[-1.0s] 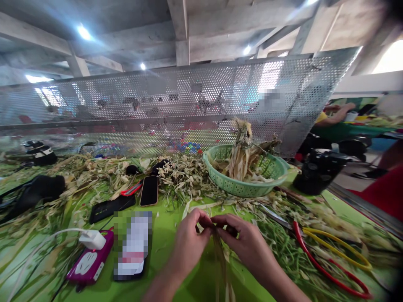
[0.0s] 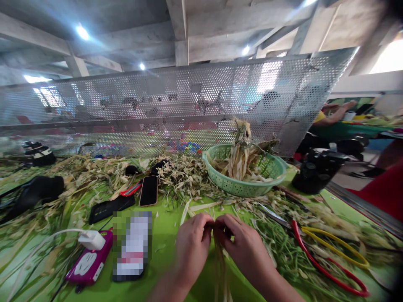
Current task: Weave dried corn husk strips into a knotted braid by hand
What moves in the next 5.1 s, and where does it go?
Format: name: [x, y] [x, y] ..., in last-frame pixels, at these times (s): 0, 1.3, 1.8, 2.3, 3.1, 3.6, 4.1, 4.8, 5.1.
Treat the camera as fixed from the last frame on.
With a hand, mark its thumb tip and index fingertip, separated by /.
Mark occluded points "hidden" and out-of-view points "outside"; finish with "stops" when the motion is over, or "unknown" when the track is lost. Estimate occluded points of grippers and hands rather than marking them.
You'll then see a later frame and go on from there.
bundle of dried corn husk strips: [219, 247] [218, 246] [223, 247] [224, 245] [224, 245] [219, 245] [216, 243] [200, 257] [201, 255]
left hand: [208, 228]/[215, 226] [207, 222]/[207, 217] [208, 223]/[209, 218] [208, 225]/[210, 219] [202, 225]/[212, 229] [207, 216]/[215, 228] [213, 221]/[212, 226] [213, 224]/[211, 229] [210, 223]/[208, 226]
right hand: [219, 229]/[217, 231] [218, 233]/[219, 235] [218, 231]/[217, 235] [224, 221]/[225, 227] [230, 213]/[229, 218] [229, 214]/[228, 219] [231, 212]/[229, 217] [235, 205]/[236, 205] [241, 225]/[237, 214]

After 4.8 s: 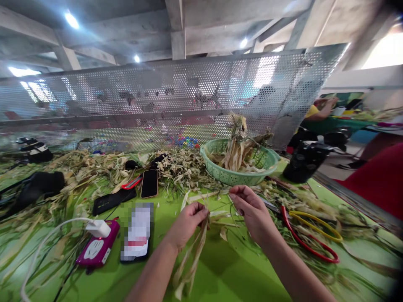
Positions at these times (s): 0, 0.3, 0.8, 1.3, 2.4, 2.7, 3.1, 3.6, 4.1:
bundle of dried corn husk strips: [200, 238] [201, 237] [203, 241] [203, 238] [212, 231] [215, 231] [216, 230] [213, 225] [210, 206]
red-handled scissors: [288, 221] [288, 221] [287, 220] [309, 216] [234, 236] [231, 234] [231, 236] [280, 217] [283, 215]
left hand: [211, 210]/[210, 214] [208, 209]/[207, 212] [209, 211]/[207, 213] [204, 208]/[204, 209] [204, 205]/[202, 207] [204, 205]/[202, 207] [204, 205]/[202, 207] [200, 202]/[197, 204] [197, 200]/[193, 199]
right hand: [231, 193]/[232, 193] [237, 210]/[233, 201] [310, 237]/[294, 214] [303, 225]/[303, 204] [228, 247]/[223, 227] [223, 244]/[219, 228] [222, 245]/[217, 235] [288, 224]/[281, 210] [226, 217]/[222, 208]

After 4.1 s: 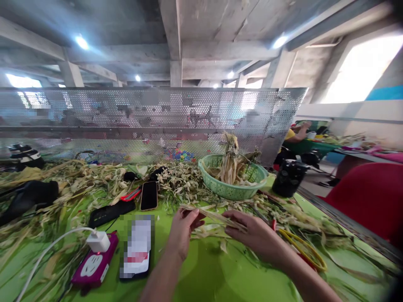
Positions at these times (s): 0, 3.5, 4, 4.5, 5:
bundle of dried corn husk strips: [212, 216] [192, 191] [201, 195] [211, 200] [200, 204]
left hand: [200, 210]/[195, 210] [194, 204]/[197, 212] [199, 204]/[203, 215] [207, 210]/[210, 220] [198, 206]/[198, 217]
right hand: [227, 226]/[222, 219] [224, 161]/[223, 152] [204, 199]/[205, 202] [208, 202]/[212, 207] [203, 212]/[206, 217]

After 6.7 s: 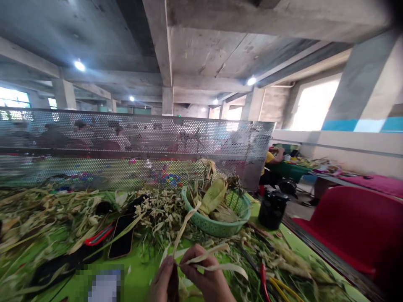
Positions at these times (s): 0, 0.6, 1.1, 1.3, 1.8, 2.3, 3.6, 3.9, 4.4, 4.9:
bundle of dried corn husk strips: [179, 247] [187, 255] [189, 254] [189, 255] [185, 257] [180, 262] [170, 252] [172, 252] [171, 254] [169, 266]
left hand: [177, 260]/[176, 261] [186, 264]/[191, 262] [182, 261]/[186, 262] [184, 262]/[188, 267] [185, 268]/[194, 270] [180, 260]/[186, 265] [166, 250]/[175, 255] [167, 252]/[171, 262] [173, 253]/[175, 261] [172, 253]/[170, 269]
right hand: [182, 264]/[184, 267] [187, 251]/[189, 258] [186, 256]/[187, 258] [185, 256]/[187, 258] [181, 261]/[183, 269] [185, 252]/[179, 254] [188, 254]/[187, 235] [181, 265]/[177, 267] [177, 284]/[172, 267] outside/[167, 289]

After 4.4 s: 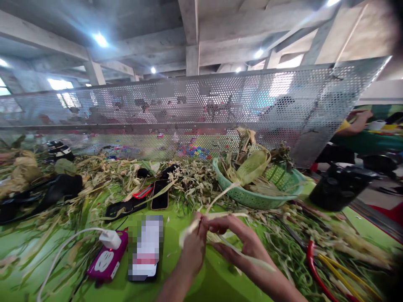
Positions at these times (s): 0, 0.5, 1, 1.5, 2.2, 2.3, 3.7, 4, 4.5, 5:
bundle of dried corn husk strips: [207, 217] [206, 226] [211, 216] [210, 216] [211, 220] [212, 221] [217, 218] [215, 217] [210, 217] [213, 222]
left hand: [210, 216]/[211, 224] [208, 216]/[205, 229] [212, 218]/[212, 226] [200, 211]/[212, 225] [206, 215]/[211, 225] [208, 216]/[212, 223] [221, 226]/[227, 222] [218, 223]/[221, 217] [212, 222]/[217, 222] [218, 230]/[223, 235]
right hand: [216, 243]/[210, 228] [223, 291]/[206, 244] [234, 229]/[226, 226] [224, 225]/[223, 221] [219, 225]/[217, 227] [219, 223]/[213, 219] [220, 221]/[221, 220] [220, 222]/[222, 225] [220, 222]/[216, 221] [217, 227]/[212, 227]

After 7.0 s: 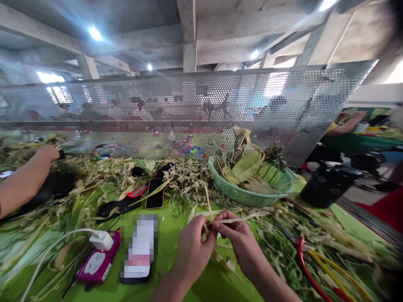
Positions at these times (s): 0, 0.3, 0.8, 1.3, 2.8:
bundle of dried corn husk strips: [212, 221] [206, 222] [201, 221] [201, 223] [204, 224]
left hand: [213, 230]/[214, 230] [213, 223]/[215, 220] [211, 224]/[211, 221] [210, 224]/[207, 223] [207, 234]/[208, 232]
right hand: [215, 221]/[217, 226] [221, 214]/[217, 211] [235, 206]/[223, 197] [212, 226]/[211, 234] [209, 230]/[208, 232]

